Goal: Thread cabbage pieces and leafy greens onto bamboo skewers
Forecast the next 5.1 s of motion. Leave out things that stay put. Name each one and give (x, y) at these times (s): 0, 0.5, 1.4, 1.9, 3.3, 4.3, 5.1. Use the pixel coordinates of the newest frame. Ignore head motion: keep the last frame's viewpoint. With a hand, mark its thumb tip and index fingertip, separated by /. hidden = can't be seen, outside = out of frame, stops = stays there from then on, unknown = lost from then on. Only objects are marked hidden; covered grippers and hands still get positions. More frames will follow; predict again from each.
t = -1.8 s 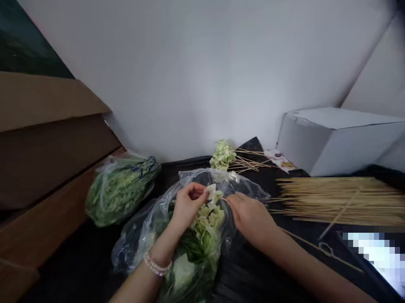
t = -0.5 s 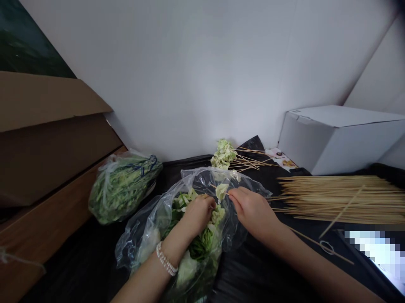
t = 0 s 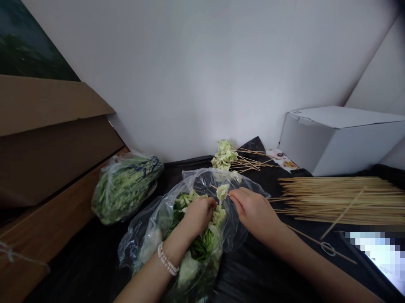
bamboo skewer: (280, 221) (282, 219) (282, 220) (281, 223) (276, 222) (273, 227) (274, 227)
small white cabbage piece: hidden (210, 187) (208, 185) (210, 187) (211, 190) (213, 192) (214, 195)
left hand: (211, 207)/(216, 209) (213, 190)/(209, 186) (209, 187)/(207, 178) (211, 189)/(209, 179) (211, 192)/(212, 183) (213, 194)/(215, 186) (215, 197)/(215, 191)
right hand: (233, 196)/(229, 200) (234, 196)/(230, 199) (234, 197)/(230, 201) (233, 198)/(230, 204) (231, 200)/(229, 207) (232, 201)/(231, 212) (231, 202)/(232, 211)

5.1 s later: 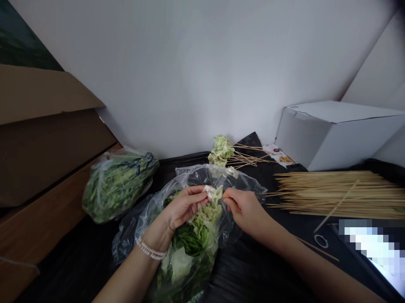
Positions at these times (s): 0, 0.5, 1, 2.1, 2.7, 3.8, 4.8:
bamboo skewer: (270, 223) (270, 220) (254, 205) (260, 209) (260, 206) (261, 211) (259, 213)
pale green cabbage piece: (218, 194) (218, 194) (214, 179) (214, 181) (215, 179) (215, 187) (212, 188)
small white cabbage piece: (210, 192) (212, 193) (206, 177) (205, 179) (206, 177) (206, 185) (204, 185)
left hand: (210, 195)/(211, 188) (212, 197)/(212, 191) (199, 180)/(202, 177) (198, 199)/(203, 196) (203, 191)/(208, 190) (192, 177)/(186, 180) (194, 178)/(189, 178)
right hand: (227, 199)/(228, 208) (226, 200)/(221, 206) (227, 190)/(222, 191) (228, 192)/(222, 193) (230, 189)/(223, 191) (230, 195)/(224, 199) (226, 197)/(221, 200)

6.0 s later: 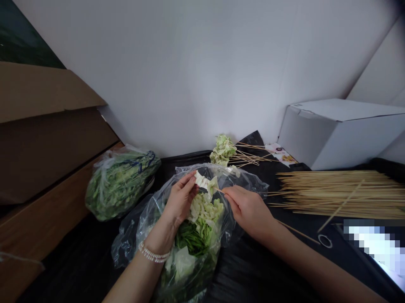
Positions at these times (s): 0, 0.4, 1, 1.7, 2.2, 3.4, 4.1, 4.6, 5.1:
bamboo skewer: (259, 211) (256, 211) (258, 215) (262, 203) (258, 201) (246, 206) (248, 211) (249, 211) (248, 200)
pale green cabbage piece: (213, 186) (213, 185) (215, 187) (219, 180) (217, 181) (210, 190) (210, 191) (212, 191) (218, 178)
small white cabbage piece: (206, 183) (207, 182) (211, 185) (213, 177) (211, 178) (203, 189) (204, 189) (205, 190) (212, 173)
long white cabbage piece: (200, 179) (201, 179) (207, 182) (209, 172) (206, 173) (198, 187) (199, 186) (202, 186) (209, 170)
small pale cabbage piece: hidden hidden hidden hidden hidden (184, 176) (191, 181) (196, 181) (204, 168)
left hand: (199, 178)/(198, 172) (197, 174)/(202, 175) (205, 180)/(208, 180) (207, 186)/(211, 184) unknown
right hand: (228, 196)/(220, 197) (227, 195)/(220, 196) (228, 197)/(221, 202) (233, 188)/(224, 188) (231, 189)/(223, 189) (224, 199)/(216, 199) (223, 200)/(214, 198) (223, 200)/(214, 199) (228, 187)/(223, 188)

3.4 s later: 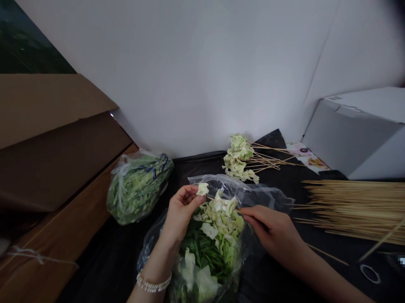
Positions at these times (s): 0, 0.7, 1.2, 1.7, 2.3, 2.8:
bamboo skewer: (275, 231) (278, 236) (280, 237) (279, 224) (302, 181) (267, 152)
pale green cabbage piece: (231, 206) (231, 207) (233, 207) (241, 193) (299, 128) hidden
small white cabbage piece: (223, 205) (224, 204) (225, 205) (233, 187) (300, 116) hidden
long white cabbage piece: (218, 201) (219, 201) (222, 200) (229, 183) (293, 113) hidden
small pale cabbage piece: (202, 189) (210, 195) (215, 195) (224, 181) (300, 105) hidden
left hand: (205, 197)/(200, 191) (213, 201)/(205, 197) (217, 203)/(210, 199) (221, 211)/(216, 186) (240, 247)/(237, 221) (241, 250)/(238, 221)
right hand: (248, 219)/(238, 217) (247, 219)/(236, 216) (247, 219)/(236, 216) (253, 206)/(246, 205) (297, 142)/(290, 139) (250, 138)/(252, 134)

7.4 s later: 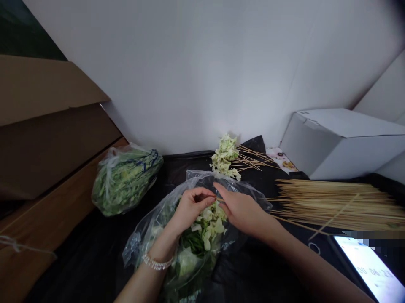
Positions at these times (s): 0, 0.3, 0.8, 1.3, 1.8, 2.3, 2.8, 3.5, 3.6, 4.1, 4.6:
bamboo skewer: (275, 217) (270, 205) (268, 207) (264, 208) (263, 207) (263, 206) (260, 210) (257, 215) (258, 210) (266, 221) (266, 225)
white cabbage leaf piece: hidden hidden hidden (210, 203) (214, 203) (210, 197) (212, 198) (209, 201) (205, 196) (201, 194) (200, 193)
left hand: (216, 198)/(214, 197) (217, 211)/(208, 210) (207, 213)/(205, 209) (208, 198)/(208, 198) (213, 206)/(208, 202) (209, 196)/(203, 197) (215, 203)/(211, 206) (213, 202)/(209, 201) (210, 197)/(205, 198) (205, 193)/(203, 192) (204, 193)/(202, 193)
right hand: (223, 204)/(215, 186) (231, 195)/(229, 200) (227, 199)/(224, 203) (218, 200)/(215, 187) (221, 200)/(218, 197) (219, 200)/(218, 196) (220, 197)/(225, 205) (217, 202)/(220, 210) (224, 192)/(220, 197) (225, 203)/(216, 206) (222, 203)/(216, 204)

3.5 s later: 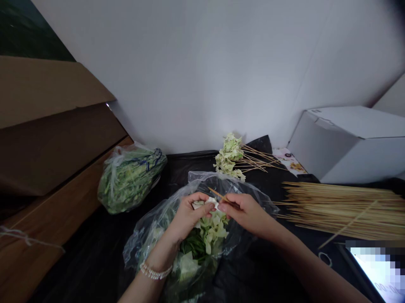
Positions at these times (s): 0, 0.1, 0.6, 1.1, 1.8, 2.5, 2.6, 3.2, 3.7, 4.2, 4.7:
bamboo skewer: (263, 221) (264, 216) (272, 228) (271, 231) (280, 239) (275, 237) (273, 233) (280, 219) stops
white cabbage leaf piece: (211, 204) (207, 198) (203, 195) (202, 195) (204, 202) (209, 208) (208, 207) (208, 199) (207, 192) stops
left hand: (216, 204)/(212, 203) (213, 199)/(208, 200) (208, 195)/(206, 194) (207, 195)/(205, 194) (209, 199)/(212, 196) (216, 206)/(220, 202) (217, 206)/(218, 200) (216, 202)/(217, 197) (211, 197)/(212, 195) (207, 193)/(210, 191) (206, 194)/(207, 191)
right hand: (220, 205)/(223, 213) (227, 195)/(223, 200) (228, 207)/(219, 209) (225, 206)/(219, 207) (228, 208)/(227, 212) (226, 209)/(223, 209) (226, 206)/(224, 207) (231, 198)/(229, 201) (230, 202)/(221, 202) (232, 202)/(224, 199) (231, 203)/(226, 205)

